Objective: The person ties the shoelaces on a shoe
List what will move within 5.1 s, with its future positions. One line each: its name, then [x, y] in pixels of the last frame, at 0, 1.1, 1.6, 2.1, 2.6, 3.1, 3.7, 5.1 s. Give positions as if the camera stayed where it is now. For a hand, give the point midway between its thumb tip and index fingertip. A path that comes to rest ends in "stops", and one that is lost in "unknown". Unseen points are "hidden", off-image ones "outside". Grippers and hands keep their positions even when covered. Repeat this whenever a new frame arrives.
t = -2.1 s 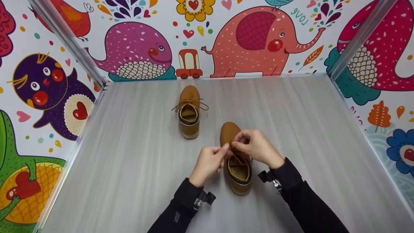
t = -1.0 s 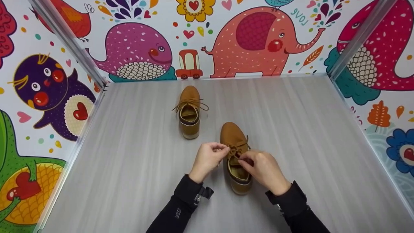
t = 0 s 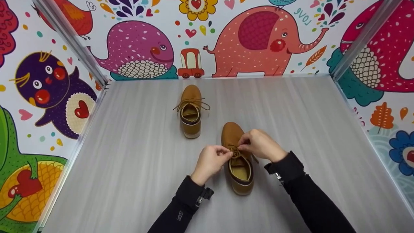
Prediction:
left hand: [232, 157] [231, 157] [235, 160] [231, 149] [233, 153] [231, 151] [222, 157] [220, 152]
right hand: [238, 151] [245, 154] [241, 148] [237, 148] [235, 149] [236, 156] [250, 158] [250, 155]

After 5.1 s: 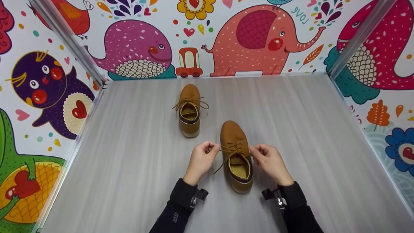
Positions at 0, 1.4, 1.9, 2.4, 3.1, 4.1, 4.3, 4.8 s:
tan lace-up shoe: [237, 157] [237, 157] [236, 156] [236, 156] [236, 157] [236, 157] [237, 156] [241, 133]
left hand: [219, 151] [217, 156] [204, 153] [204, 154] [205, 153] [229, 170] [234, 168] [241, 144]
right hand: [250, 154] [254, 151] [256, 155] [258, 152] [261, 152] [250, 174] [248, 174] [249, 149]

